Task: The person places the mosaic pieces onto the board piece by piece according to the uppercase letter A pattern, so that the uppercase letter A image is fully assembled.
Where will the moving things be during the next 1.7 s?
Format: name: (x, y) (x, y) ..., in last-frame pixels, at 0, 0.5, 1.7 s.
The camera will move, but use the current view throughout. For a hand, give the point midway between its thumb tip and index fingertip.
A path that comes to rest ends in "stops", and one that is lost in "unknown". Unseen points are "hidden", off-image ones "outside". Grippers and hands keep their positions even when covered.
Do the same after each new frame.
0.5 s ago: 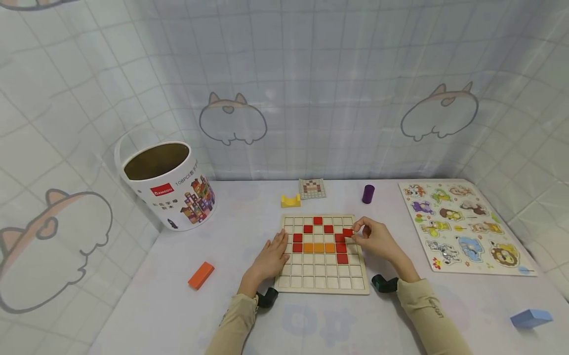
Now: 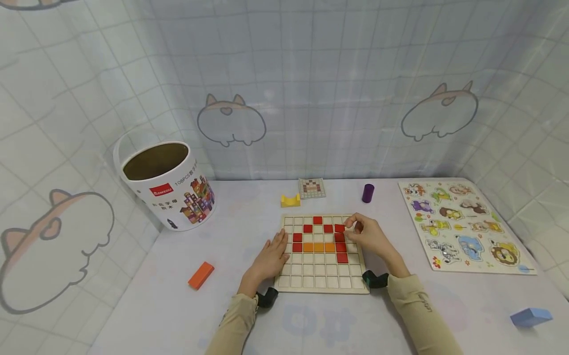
red square mosaic tile: (340, 229) (327, 234) (299, 257)
right hand: (340, 233) (326, 239) (297, 261)

